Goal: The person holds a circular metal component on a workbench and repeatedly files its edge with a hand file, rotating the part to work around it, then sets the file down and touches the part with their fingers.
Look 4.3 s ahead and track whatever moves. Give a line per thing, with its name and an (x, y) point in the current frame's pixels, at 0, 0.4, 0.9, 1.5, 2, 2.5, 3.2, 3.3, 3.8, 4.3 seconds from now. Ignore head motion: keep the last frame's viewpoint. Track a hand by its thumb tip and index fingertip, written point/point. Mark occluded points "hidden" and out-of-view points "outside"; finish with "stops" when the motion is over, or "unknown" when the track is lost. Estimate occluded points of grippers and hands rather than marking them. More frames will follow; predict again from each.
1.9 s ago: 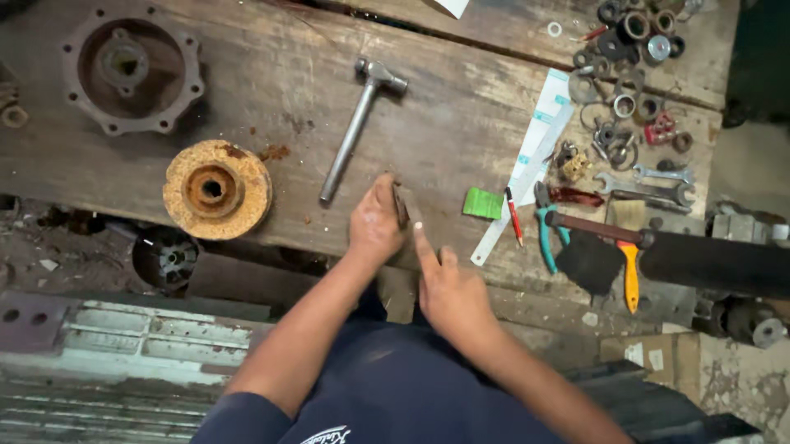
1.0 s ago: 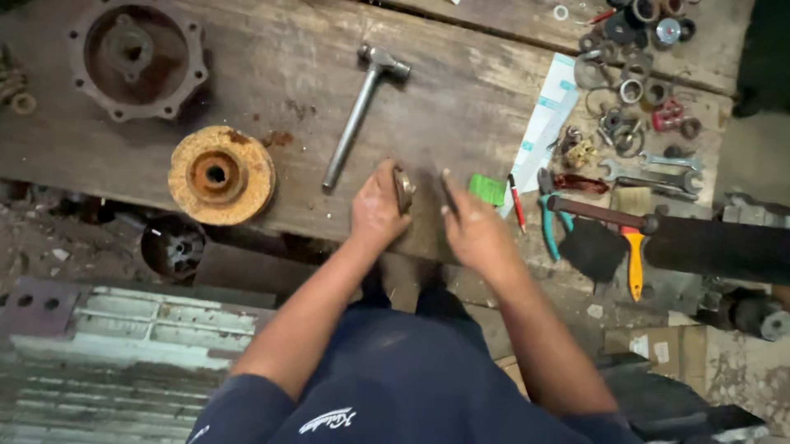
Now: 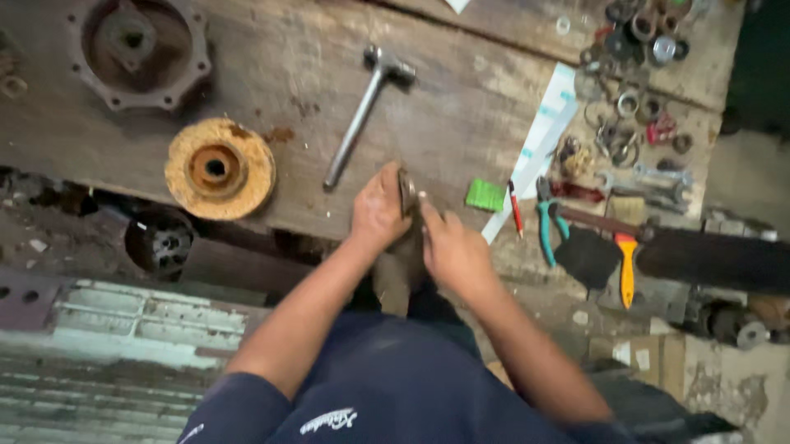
round metal flanged part: (406, 192) (405, 195) (403, 192) (399, 191) (405, 192) (407, 191) (395, 188) (398, 191) (399, 182) (401, 176)
flat hand file: (427, 222) (450, 238) (421, 226) (424, 210) (426, 223) (427, 229) (410, 215) (421, 228) (422, 220) (421, 216)
right hand: (424, 241)/(423, 204) (443, 254)/(449, 210) (419, 239)/(420, 198) (420, 220)/(421, 183) (423, 242)/(423, 199) (422, 240)/(424, 197) (410, 240)/(412, 200) (419, 250)/(421, 208) (421, 237)/(423, 198) (419, 239)/(420, 197)

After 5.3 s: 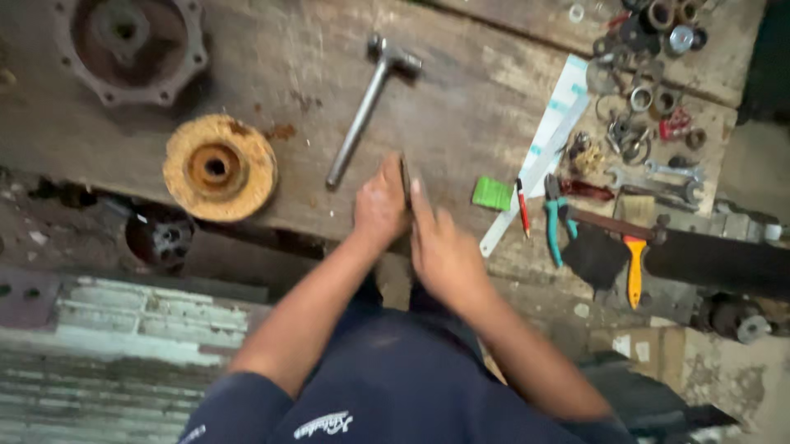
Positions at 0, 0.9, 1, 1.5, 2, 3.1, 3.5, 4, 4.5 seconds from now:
flat hand file: (418, 210) (428, 229) (424, 208) (426, 214) (449, 231) (473, 252) (429, 208) (429, 218) (424, 216)
right hand: (418, 239)/(420, 195) (419, 247)/(425, 200) (419, 242)/(426, 199) (422, 239)/(429, 199) (441, 241)/(446, 197) (450, 242)/(463, 198) (425, 221)/(429, 179) (422, 225)/(425, 186) (420, 230)/(422, 187)

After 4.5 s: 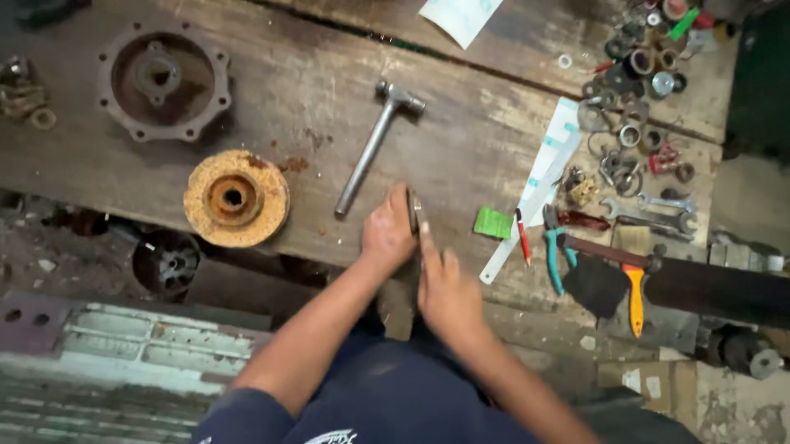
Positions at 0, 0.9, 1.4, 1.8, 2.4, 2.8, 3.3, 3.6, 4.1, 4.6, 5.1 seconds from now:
flat hand file: (427, 247) (422, 251) (425, 244) (430, 244) (432, 249) (433, 241) (432, 241) (479, 279) (430, 246) (429, 252) (424, 245)
left hand: (421, 221)/(401, 186) (416, 217)/(401, 190) (420, 221)/(405, 188) (419, 221)/(405, 186) (423, 226)/(412, 190) (425, 233)/(411, 193) (426, 222)/(411, 187) (427, 222)/(412, 184) (421, 213)/(403, 160) (419, 214)/(407, 175) (415, 217)/(406, 178)
right hand: (424, 261)/(425, 219) (419, 265)/(422, 225) (423, 260)/(426, 219) (426, 262)/(428, 223) (430, 262)/(433, 221) (431, 259)/(433, 219) (426, 255)/(429, 216) (467, 289)/(469, 250) (429, 254)/(431, 216) (424, 270)/(424, 220) (422, 264)/(423, 214)

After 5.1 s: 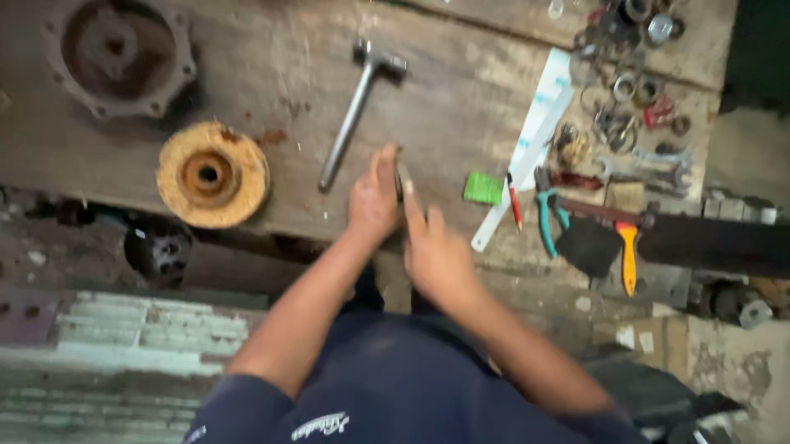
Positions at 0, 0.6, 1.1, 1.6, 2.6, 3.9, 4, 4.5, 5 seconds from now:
flat hand file: (413, 213) (417, 211) (436, 223) (460, 246) (422, 212) (418, 206) stops
left hand: (405, 185)/(392, 144) (410, 187)/(400, 146) (417, 195)/(402, 148) (419, 192)/(404, 142) (401, 180)/(375, 136) (399, 187)/(383, 149) stops
right hand: (412, 232)/(411, 181) (417, 226)/(414, 173) (436, 227)/(436, 190) (458, 253)/(456, 229) (428, 240)/(416, 191) (428, 240)/(412, 192) (429, 247)/(414, 196) (426, 248)/(413, 201) (421, 239)/(412, 199)

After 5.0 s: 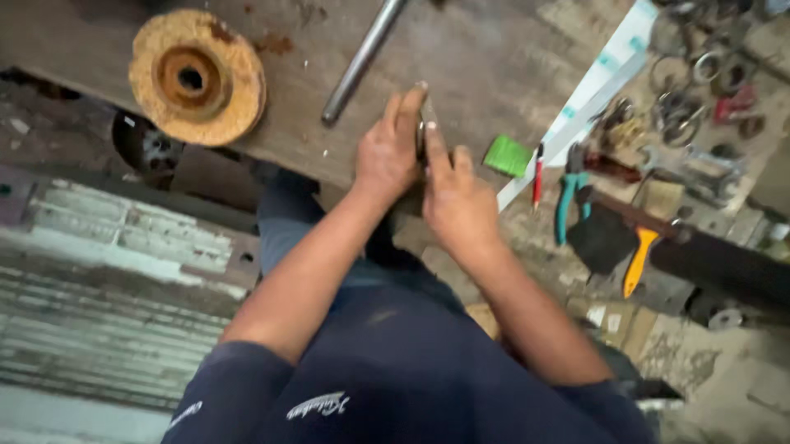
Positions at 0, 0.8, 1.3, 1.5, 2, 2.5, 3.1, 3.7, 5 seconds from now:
round metal flanged part: (421, 136) (417, 125) (416, 127) (416, 125) (414, 116) (412, 122) (410, 127) stops
flat hand file: (437, 158) (436, 166) (433, 175) (428, 157) (429, 146) (431, 171) (427, 162) (425, 156) (436, 176)
left hand: (422, 130)/(416, 85) (419, 123)/(410, 80) (418, 122)/(412, 75) (414, 119)/(410, 74) (420, 117)/(413, 66) (420, 126)/(407, 77) (412, 125)/(404, 80) (415, 125)/(408, 76) (422, 133)/(412, 80)
right hand: (434, 193)/(435, 147) (435, 197)/(434, 137) (432, 198)/(434, 141) (431, 188)/(434, 140) (430, 181)/(431, 131) (426, 196)/(429, 136) (423, 188)/(427, 132) (420, 189)/(425, 139) (426, 190)/(432, 143)

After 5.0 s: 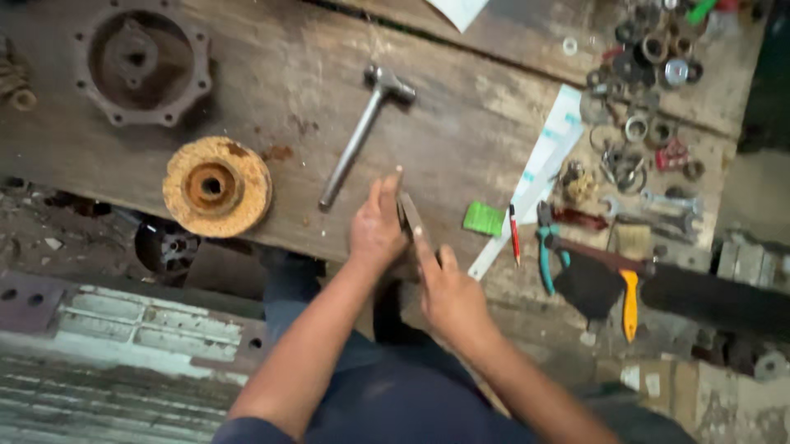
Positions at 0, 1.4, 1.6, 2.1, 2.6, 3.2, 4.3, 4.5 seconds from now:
round metal flanged part: (401, 212) (400, 214) (403, 208) (403, 224) (406, 226) (408, 224) (411, 227) (410, 220)
flat hand file: (425, 249) (425, 256) (490, 272) (440, 267) (436, 255) (426, 251) (430, 262) (428, 240)
left hand: (408, 214)/(393, 173) (409, 217)/(394, 173) (411, 218)/(394, 167) (418, 232)/(399, 186) (418, 237)/(399, 181) (419, 231)/(398, 184) stops
right hand: (418, 263)/(416, 221) (427, 281)/(423, 241) (478, 282)/(478, 247) (438, 290)/(437, 251) (432, 280)/(428, 240) (430, 289)/(425, 240) (432, 293)/(426, 240) (434, 298)/(429, 243)

